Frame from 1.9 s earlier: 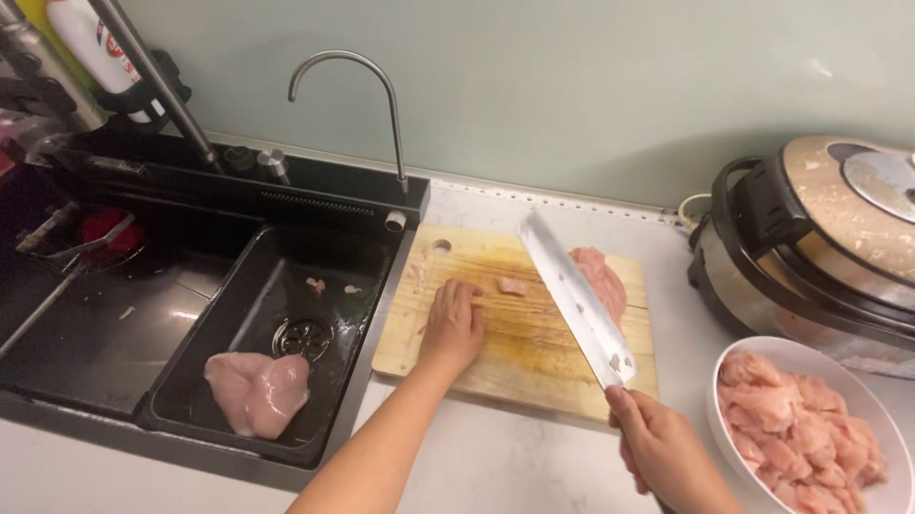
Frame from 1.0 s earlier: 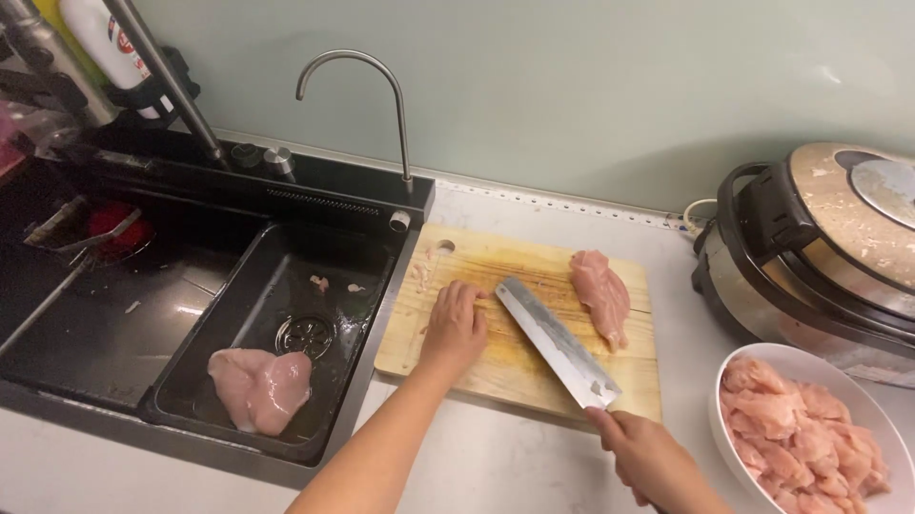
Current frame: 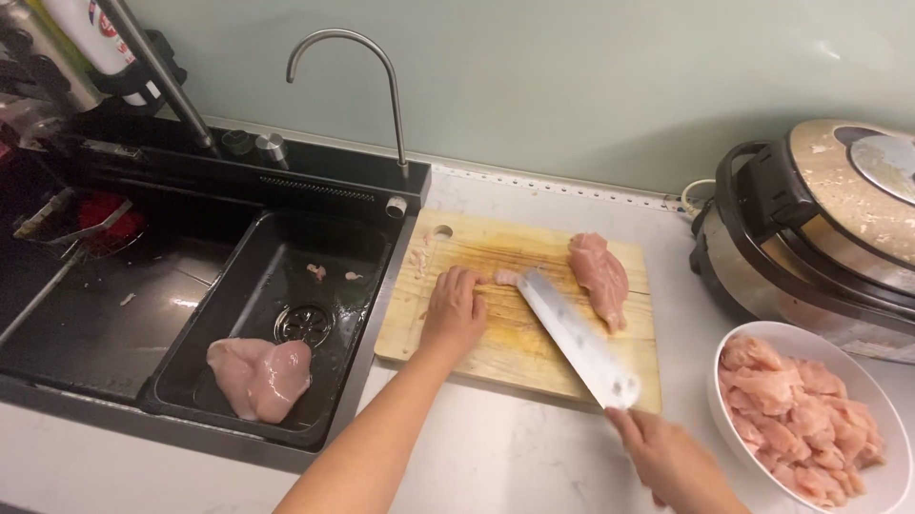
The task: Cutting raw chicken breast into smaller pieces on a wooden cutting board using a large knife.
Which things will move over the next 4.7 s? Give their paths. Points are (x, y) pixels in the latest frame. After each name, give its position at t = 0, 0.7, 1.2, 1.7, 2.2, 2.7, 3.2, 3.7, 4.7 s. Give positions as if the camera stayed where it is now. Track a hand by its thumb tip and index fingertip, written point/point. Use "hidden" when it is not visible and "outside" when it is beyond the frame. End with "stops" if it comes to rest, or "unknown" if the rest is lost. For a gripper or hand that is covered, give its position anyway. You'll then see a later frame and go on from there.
large cleaver knife: (593, 363) (579, 337) (594, 361) (620, 343) (607, 331) (635, 342) (633, 341) (600, 330) (556, 303)
small chicken piece: (508, 277) (508, 277) (508, 277) (547, 295) hidden hidden hidden hidden hidden
long chicken strip: hidden hidden hidden hidden hidden (592, 264) (572, 241) (511, 273) (499, 268)
left hand: (476, 299)/(479, 282) (475, 300)/(477, 293) (486, 290)/(483, 284) (524, 298)/(526, 283) (751, 338)/(760, 312) (588, 273)/(581, 254) (585, 219)/(570, 219) (488, 265)/(468, 249) (515, 255)/(508, 252)
right hand: (613, 402)/(623, 438) (592, 383)/(604, 420) (619, 396)/(630, 443) (637, 377)/(621, 420) (617, 410)/(610, 418) (626, 402)/(623, 407) (638, 390)/(628, 405) (624, 372)/(610, 395) (575, 317)/(570, 353)

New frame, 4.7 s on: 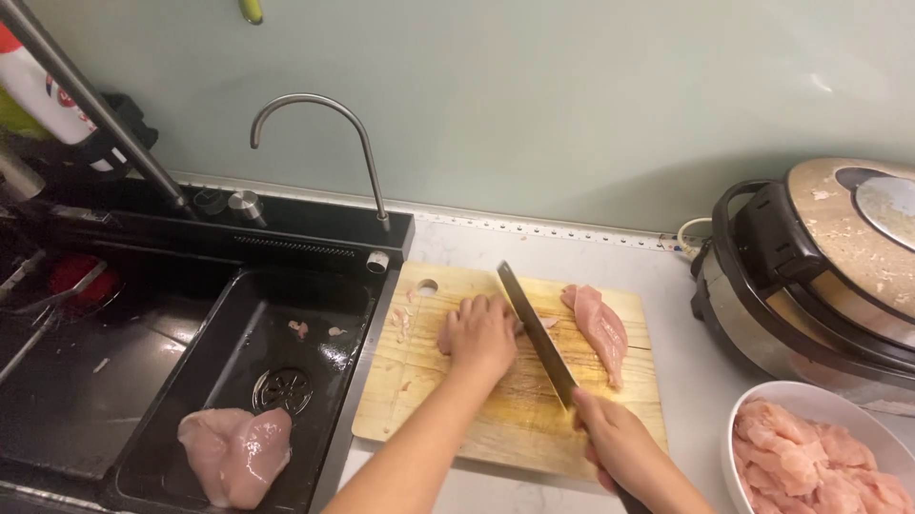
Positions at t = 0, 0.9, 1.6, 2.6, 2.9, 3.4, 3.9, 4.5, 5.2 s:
large cleaver knife: (556, 371) (522, 352) (517, 385) (506, 382) (509, 375) (506, 393) (497, 389) (613, 377) (551, 397)
long chicken strip: (493, 330) (492, 337) hidden hidden (468, 343) hidden hidden hidden hidden
small chicken tip piece: hidden (549, 330) (549, 330) (549, 330) (549, 330) (549, 330) (549, 330) (568, 301) (574, 299)
small chicken piece: hidden hidden (531, 343) (531, 343) (531, 343) (531, 343) (531, 343) (564, 325) (570, 326)
left hand: (510, 316)/(503, 311) (494, 326)/(487, 321) (480, 333)/(475, 320) (470, 330)/(462, 318) (463, 324)/(457, 318) (458, 328)/(451, 327) (457, 335)/(451, 323) (491, 340)/(480, 344) (501, 334)/(491, 331)
right hand: (578, 389)/(575, 429) (530, 352)/(529, 389) (529, 397)/(528, 438) (512, 380)/(511, 418) (520, 366)/(516, 405) (529, 414)/(524, 456) (506, 400)/(510, 442) (631, 385)/(613, 422) (576, 422)/(572, 467)

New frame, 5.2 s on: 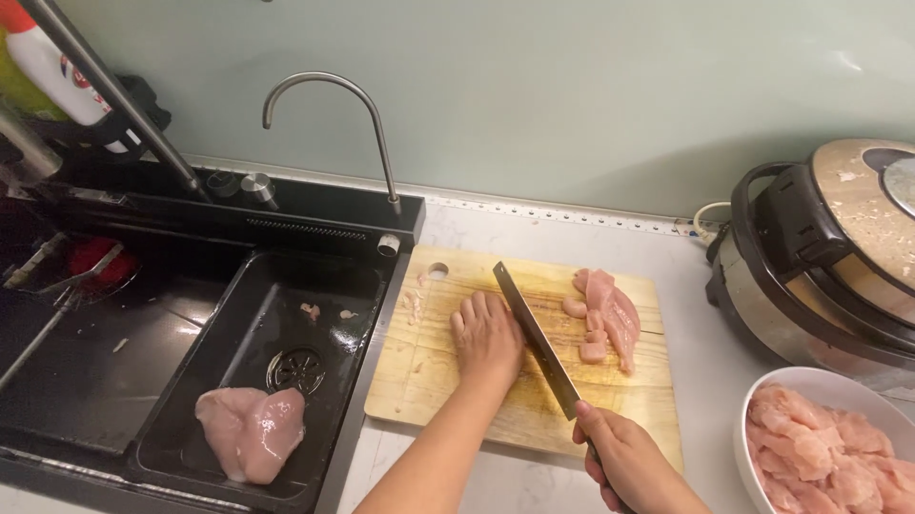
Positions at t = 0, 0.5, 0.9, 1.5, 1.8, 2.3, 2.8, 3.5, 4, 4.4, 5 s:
large cleaver knife: (559, 377) (538, 338) (640, 356) (615, 370) (585, 433) (630, 395) (603, 446) (604, 425) (600, 415) (628, 395) (598, 455)
left hand: (509, 315)/(500, 312) (511, 320)/(504, 304) (530, 329)/(510, 310) (489, 347)/(487, 318) (471, 358)/(475, 329) (474, 357)/(475, 327) (473, 357)/(475, 329) (470, 360)/(474, 331) (452, 294)/(448, 288) (472, 326)/(470, 309) (475, 346)/(480, 323)
right hand: (584, 401)/(579, 445) (545, 337)/(541, 375) (666, 351)/(641, 390) (632, 439)/(644, 455) (608, 483)/(626, 486) (623, 473)/(638, 503) (631, 509)/outside (628, 488)/outside (621, 493)/(633, 506) (634, 478)/(643, 505) (624, 507)/outside

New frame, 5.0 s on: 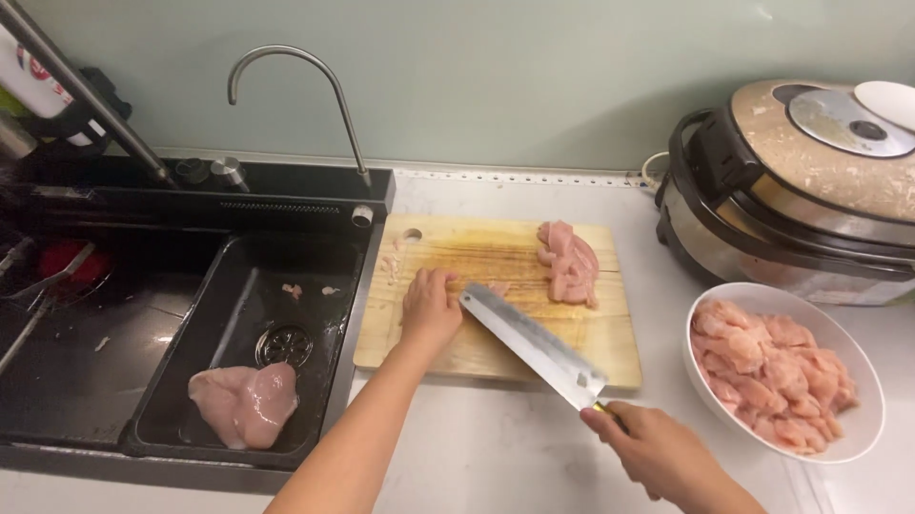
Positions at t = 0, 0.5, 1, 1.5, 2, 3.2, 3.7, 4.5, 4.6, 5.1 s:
large cleaver knife: (560, 368) (605, 324) (595, 345) (595, 359) (618, 344) (567, 313) (549, 355) (564, 347) (578, 313) (547, 364)
left hand: (448, 296)/(450, 275) (446, 296)/(450, 281) (489, 304)/(482, 292) (578, 268)/(596, 247) (576, 268)/(589, 249) (436, 300)/(436, 277) (438, 299)/(435, 288) (440, 305)/(440, 293) stops
right hand: (584, 404)/(603, 436) (606, 395)/(616, 419) (611, 385)/(608, 425) (603, 393)/(606, 434) (633, 396)/(626, 433) (572, 376)/(585, 397) (573, 389)/(590, 402) (582, 379)/(596, 410) (586, 371)/(599, 405) (574, 402)/(593, 422)

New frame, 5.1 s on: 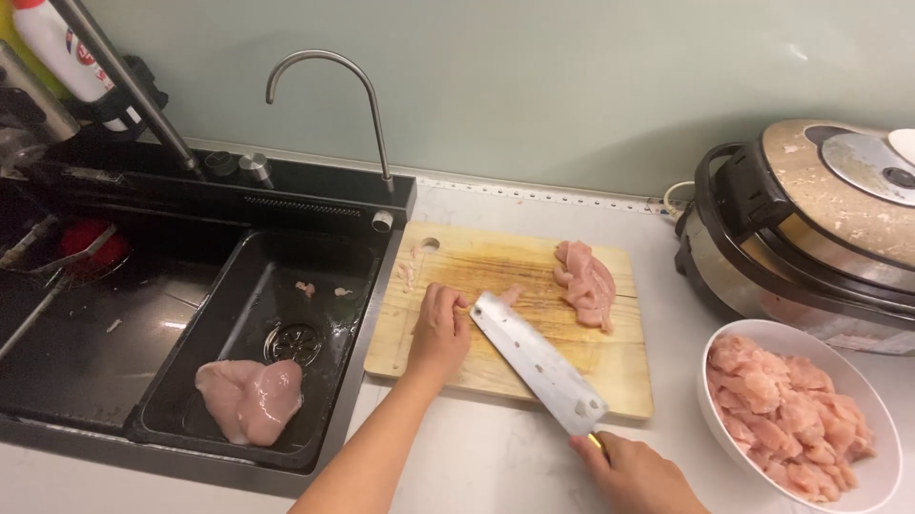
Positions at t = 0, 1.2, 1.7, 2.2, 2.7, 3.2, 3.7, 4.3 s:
large cleaver knife: (559, 385) (579, 353) (602, 353) (646, 357) (624, 356) (569, 353) (594, 354) (589, 354)
small chicken piece: hidden hidden hidden (577, 280) (523, 299) (519, 302) stops
left hand: (456, 314)/(458, 303) (473, 287)/(472, 262) (579, 314)/(587, 274) (580, 297)/(582, 276) (516, 305)/(516, 272) (458, 314)/(460, 294) (460, 317)/(463, 300) (461, 316)/(465, 302)
right hand: (583, 428)/(601, 451) (591, 396)/(599, 439) (610, 384)/(603, 425) (653, 395)/(637, 438) (639, 409)/(630, 447) (588, 414)/(598, 440) (597, 404)/(604, 438) (600, 411)/(609, 446)

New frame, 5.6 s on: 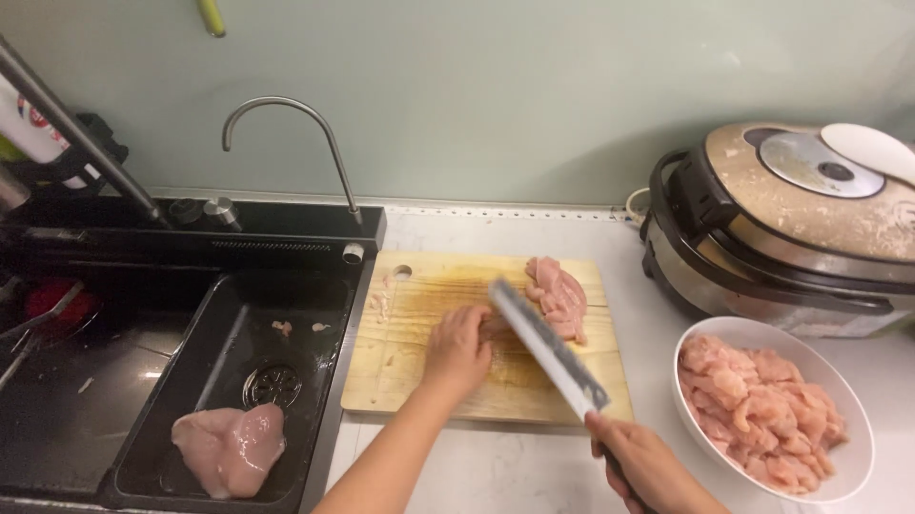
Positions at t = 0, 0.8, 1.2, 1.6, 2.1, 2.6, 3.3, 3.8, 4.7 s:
large cleaver knife: (570, 378) (610, 374) (613, 370) (605, 347) (566, 346) (553, 383) (554, 382) (553, 360) (570, 385)
small chicken piece: (566, 330) (566, 330) (561, 328) (479, 309) (478, 319) stops
left hand: (481, 338)/(482, 317) (672, 321)/(675, 300) (554, 338)/(560, 313) (486, 312)/(473, 290) (434, 336)/(436, 318) (435, 337)/(439, 321) (436, 336)/(440, 321) (428, 334)/(422, 326) (429, 336)/(424, 327)
right hand: (591, 415)/(599, 459) (625, 416)/(613, 455) (632, 413)/(619, 457) (627, 408)/(620, 445) (572, 415)/(586, 445) (574, 425)/(591, 455) (570, 422)/(585, 448) (568, 412)/(583, 455) (584, 418)/(598, 449)

